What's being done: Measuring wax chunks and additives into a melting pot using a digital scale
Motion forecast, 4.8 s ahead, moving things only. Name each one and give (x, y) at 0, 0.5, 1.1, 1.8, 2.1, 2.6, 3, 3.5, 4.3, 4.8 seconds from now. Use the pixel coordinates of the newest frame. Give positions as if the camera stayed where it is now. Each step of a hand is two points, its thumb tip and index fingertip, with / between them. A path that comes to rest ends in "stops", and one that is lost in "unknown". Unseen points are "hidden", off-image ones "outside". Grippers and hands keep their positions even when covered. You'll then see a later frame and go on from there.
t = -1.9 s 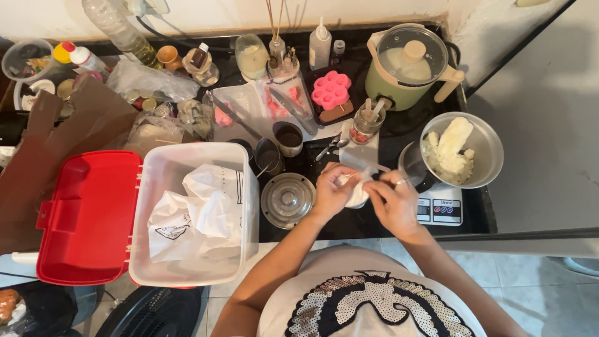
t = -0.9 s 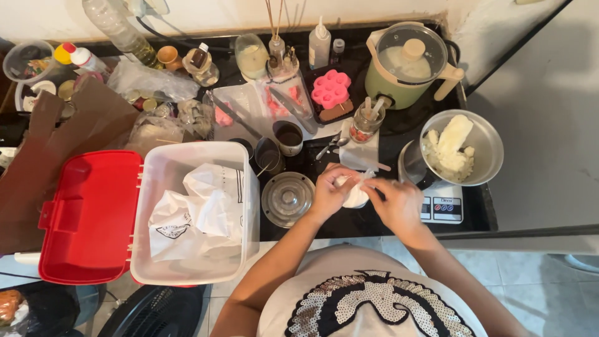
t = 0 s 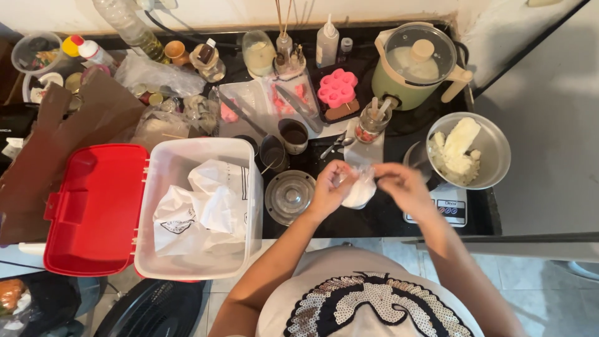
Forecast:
plastic bag of white powder with pink label: (358, 189) (354, 183) (354, 184) (365, 202) (373, 189) (358, 193) (354, 190) (358, 187) (521, 144) (587, 161)
long white wax chunk: (461, 138) (461, 138) (461, 138) (461, 138) (461, 138) (461, 138) (462, 138) (445, 153) stops
left hand: (358, 175)/(353, 172) (346, 163)/(337, 159) (348, 152)/(352, 161) (358, 155)/(374, 138) (363, 180)/(368, 173) (334, 173)/(350, 181) (327, 180)/(340, 183) (331, 177)/(343, 181) (491, 98)/(516, 101) (585, 130)/(591, 106)
right hand: (376, 181)/(372, 166) (378, 181)/(387, 181) (369, 194)/(380, 194) (371, 203)/(354, 186) (374, 202)/(351, 185) (443, 196)/(443, 193) (482, 124)/(474, 129) (521, 145)/(524, 142) (556, 202)/(527, 140) outside/(580, 159)

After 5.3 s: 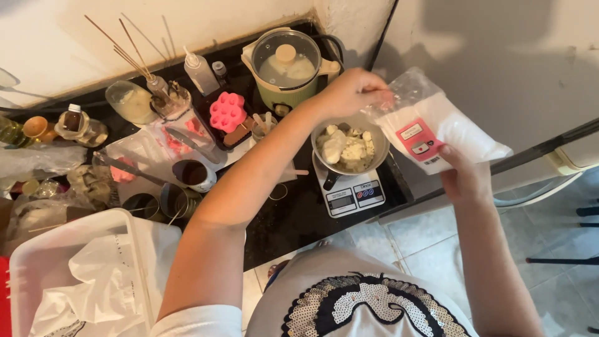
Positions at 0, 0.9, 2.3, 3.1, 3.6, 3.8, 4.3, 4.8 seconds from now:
plastic bag of white powder with pink label: (433, 129) (429, 123) (424, 121) stops
left hand: (391, 99)/(388, 107) (376, 102)/(378, 105) (373, 101)/(375, 105) stops
right hand: (441, 147)/(443, 119) (435, 135)/(449, 107) (429, 134)/(442, 108) stops

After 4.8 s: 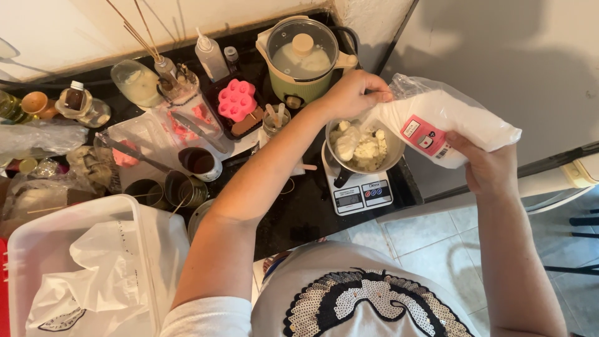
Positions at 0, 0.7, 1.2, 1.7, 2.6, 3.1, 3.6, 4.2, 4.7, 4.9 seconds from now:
plastic bag of white powder with pink label: (443, 121) (442, 122) (442, 122) (441, 130) (448, 130) (444, 134) (442, 137) (447, 134) (444, 140) (440, 138)
left hand: (390, 99)/(395, 101) (390, 99)/(393, 102) (390, 99)/(394, 101) (401, 101)/(404, 102) (401, 101)/(402, 105) (415, 98)/(412, 103) (429, 95)/(424, 102) (413, 96)/(411, 103) (438, 82)/(436, 92) (441, 71)/(441, 83)
right hand: (449, 135)/(463, 110) (446, 137)/(461, 112) (446, 137)/(461, 113) (450, 144)/(459, 124) (455, 142)/(466, 122) (457, 148)/(460, 127) (458, 152)/(453, 136) (458, 146)/(466, 128) (463, 155)/(446, 141) (466, 154)/(438, 141)

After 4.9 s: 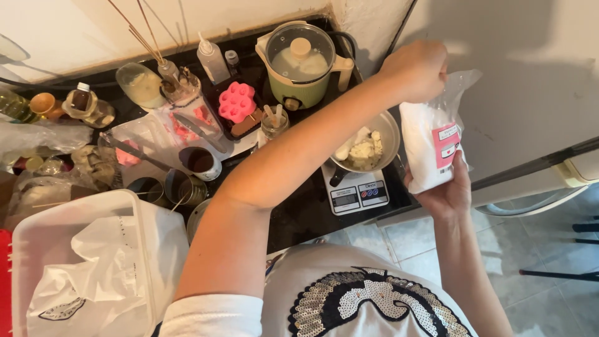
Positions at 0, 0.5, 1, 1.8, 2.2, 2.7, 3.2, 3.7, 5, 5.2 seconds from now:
plastic bag of white powder with pink label: (434, 139) (396, 152) (294, 185) (271, 207) (265, 209) (268, 222) (270, 204) (247, 223) (272, 214) (269, 215)
thin rubber band: (284, 186) (284, 186) (284, 186) (284, 186) (284, 186) (284, 186) (284, 186) (284, 186) (273, 195) (270, 196)
left hand: (434, 74)/(434, 85) (401, 65)/(388, 72) (283, 158)/(282, 171) (279, 208)/(260, 174) (268, 199)/(273, 197) (235, 211)/(256, 209) (227, 181)/(244, 171) (224, 186)/(238, 193) (292, 205)/(276, 183) (287, 212)/(274, 183)
right hand: (460, 154)/(433, 142) (422, 157)/(366, 157) (315, 195)/(313, 184) (274, 192)/(273, 187) (274, 188)/(269, 184) (279, 200)/(267, 217) (283, 223)/(296, 206) (288, 205)/(286, 197) (270, 193)/(269, 185) (271, 193)/(270, 193)

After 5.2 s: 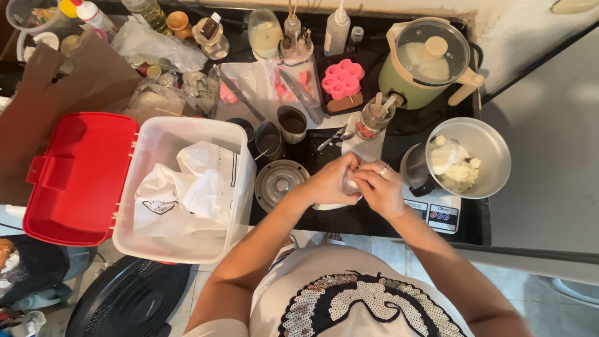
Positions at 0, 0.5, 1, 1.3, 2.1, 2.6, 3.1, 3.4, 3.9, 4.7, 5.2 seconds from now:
plastic bag of white powder with pink label: (341, 195) (342, 194) (341, 194) (341, 195) (352, 197) (344, 197) (346, 198) (352, 201) (351, 198) (338, 190) (334, 186)
thin rubber band: (352, 178) (350, 174) (340, 174) (343, 177) (346, 181) (349, 183) (354, 177) (359, 180) (354, 179) (341, 171) hidden
left hand: (359, 199)/(356, 167) (351, 182)/(352, 173) (349, 178)/(350, 173) (350, 184)/(352, 171) (361, 188)/(361, 167) (357, 182)/(350, 175) (352, 180)/(348, 171) (359, 185)/(360, 186) (354, 185)/(354, 182) (346, 175)/(341, 167) (338, 167)/(335, 158)
right hand: (351, 175)/(352, 175) (353, 172)/(353, 176) (360, 178)/(354, 180) (361, 184)/(352, 181) (355, 196)/(350, 191) (347, 221)/(352, 218) (398, 184)/(373, 168) (374, 189)/(362, 162) (386, 157)/(362, 167) (346, 172)/(351, 169) (346, 199)/(344, 202)

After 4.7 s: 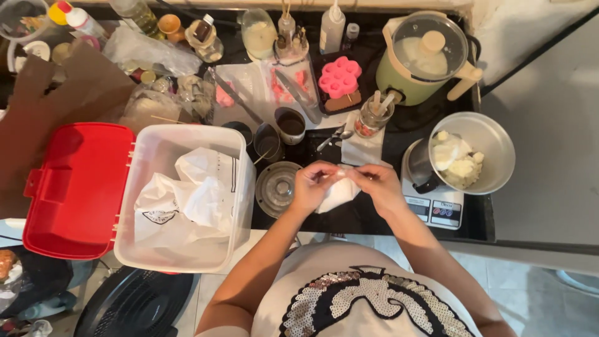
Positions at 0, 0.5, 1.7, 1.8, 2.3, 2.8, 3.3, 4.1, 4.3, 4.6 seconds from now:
plastic bag of white powder with pink label: (339, 191) (335, 188) (344, 191) (345, 193) (343, 192) (246, 182) (210, 185) (204, 187) stops
translucent plastic box with red hinged lid: (183, 198) (183, 198) (183, 198) (183, 198) (183, 198) (183, 198) (183, 198) (192, 196) (182, 200) (166, 212)
left hand: (347, 176)/(341, 169) (338, 168)/(334, 160) (352, 185)/(340, 188) (351, 186)/(339, 189) (353, 186)/(348, 176) (206, 153)/(218, 151) (186, 211)/(192, 195) (39, 252)/(9, 246) (31, 254)/outside (127, 289)/(72, 261)
right hand: (346, 173)/(351, 170) (348, 202)/(345, 205) (355, 181)/(349, 177) (357, 173)/(350, 173) (352, 204)/(357, 174) (312, 216)/(306, 162) (288, 214)/(280, 202) (277, 227)/(269, 217) (279, 230)/(270, 221) (282, 231)/(273, 222)

